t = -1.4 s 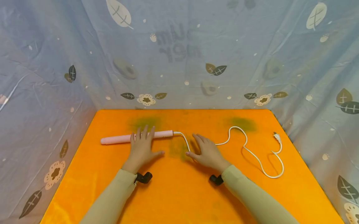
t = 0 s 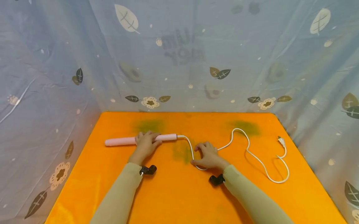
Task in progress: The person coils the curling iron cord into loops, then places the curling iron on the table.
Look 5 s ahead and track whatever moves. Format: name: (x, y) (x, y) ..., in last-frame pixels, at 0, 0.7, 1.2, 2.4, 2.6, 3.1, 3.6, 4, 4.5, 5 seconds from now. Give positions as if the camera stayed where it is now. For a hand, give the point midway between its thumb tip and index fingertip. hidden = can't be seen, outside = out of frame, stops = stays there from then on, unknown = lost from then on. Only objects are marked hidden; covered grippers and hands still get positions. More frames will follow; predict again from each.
pink curling iron: (141, 140) (141, 140) (141, 140) (154, 141) (155, 145) (156, 150) (161, 149) (157, 143) (153, 141) (156, 148)
white power cord with plug: (241, 130) (242, 130) (242, 131) (239, 131) (236, 134) (236, 137) (237, 138) (238, 141) (235, 144) (235, 151)
left hand: (162, 138) (162, 138) (160, 138) (171, 137) (173, 142) (175, 150) (177, 151) (173, 141) (170, 137) (174, 147)
right hand: (194, 158) (194, 158) (195, 158) (192, 156) (189, 157) (190, 152) (198, 139) (199, 143) (195, 154) (194, 158)

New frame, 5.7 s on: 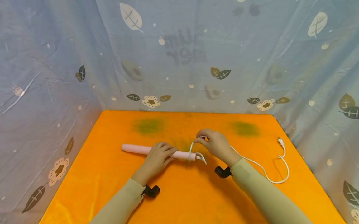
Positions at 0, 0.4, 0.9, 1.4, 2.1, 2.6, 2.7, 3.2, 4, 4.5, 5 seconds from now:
pink curling iron: (159, 152) (159, 150) (156, 144) (153, 141) (155, 145) (157, 150) (158, 151) (158, 149) (158, 137) (153, 137) (152, 140)
white power cord with plug: (238, 154) (236, 151) (236, 154) (237, 158) (237, 165) (244, 160) (245, 160) (197, 137) (192, 138) (221, 159) (219, 158)
left hand: (178, 155) (176, 151) (173, 143) (171, 138) (174, 142) (176, 151) (177, 152) (176, 151) (171, 136) (169, 132) (170, 136)
right hand: (197, 141) (199, 138) (197, 147) (191, 154) (191, 157) (193, 150) (195, 148) (198, 138) (198, 143) (193, 160) (186, 163)

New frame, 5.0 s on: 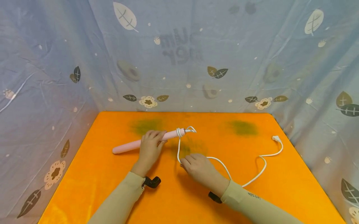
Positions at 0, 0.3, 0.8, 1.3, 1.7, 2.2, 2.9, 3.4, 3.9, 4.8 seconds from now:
pink curling iron: (149, 141) (150, 144) (155, 149) (158, 154) (157, 151) (155, 147) (153, 144) (150, 143) (148, 145) (156, 154)
white power cord with plug: (216, 159) (219, 144) (220, 130) (227, 144) (232, 153) (221, 158) (216, 165) (218, 168) (215, 162) (189, 154)
left hand: (167, 137) (169, 141) (173, 150) (175, 156) (174, 153) (172, 146) (171, 140) (167, 139) (167, 142) (176, 156)
right hand: (183, 164) (184, 154) (188, 139) (191, 136) (191, 140) (188, 151) (184, 155) (185, 154) (185, 157) (189, 147)

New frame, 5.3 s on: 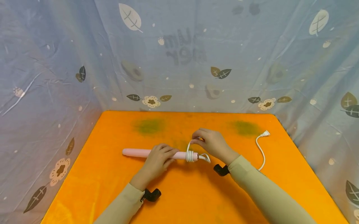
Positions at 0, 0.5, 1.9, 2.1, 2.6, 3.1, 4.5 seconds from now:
pink curling iron: (160, 154) (160, 152) (155, 146) (155, 147) (158, 152) (161, 155) (159, 147)
white power cord with plug: (191, 154) (189, 151) (185, 144) (186, 144) (189, 151) (192, 156) (185, 143)
left hand: (178, 156) (177, 154) (173, 143) (174, 145) (178, 152) (180, 157) (174, 146)
right hand: (193, 143) (192, 145) (190, 162) (189, 159) (192, 152) (193, 147) (192, 153)

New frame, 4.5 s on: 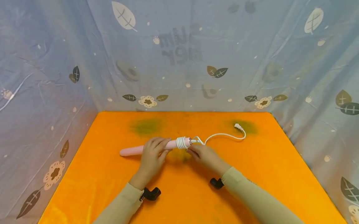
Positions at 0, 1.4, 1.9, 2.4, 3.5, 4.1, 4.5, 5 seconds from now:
pink curling iron: (155, 147) (156, 152) (159, 158) (162, 158) (158, 149) (156, 146) (154, 143) (153, 150)
white power cord with plug: (182, 143) (187, 150) (190, 161) (191, 161) (184, 145) (183, 141) (179, 134) (183, 145)
left hand: (171, 146) (177, 151) (180, 160) (181, 161) (175, 148) (173, 144) (170, 138) (173, 147)
right hand: (189, 153) (190, 156) (196, 147) (195, 142) (193, 150) (190, 158) (188, 155) (185, 158)

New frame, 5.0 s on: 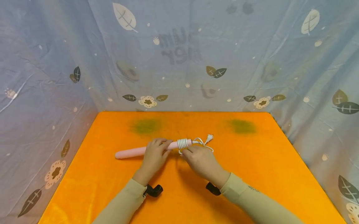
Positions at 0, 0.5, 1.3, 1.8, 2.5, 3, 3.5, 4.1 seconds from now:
pink curling iron: (153, 149) (156, 155) (158, 157) (157, 150) (156, 148) (154, 148) (153, 148) (155, 152)
white power cord with plug: (183, 144) (186, 156) (186, 159) (182, 147) (182, 145) (180, 143) (180, 143) (183, 150)
left hand: (173, 147) (176, 156) (177, 160) (174, 150) (173, 148) (171, 145) (171, 145) (174, 152)
right hand: (185, 157) (188, 150) (193, 140) (192, 146) (187, 155) (184, 160) (182, 162) (186, 156)

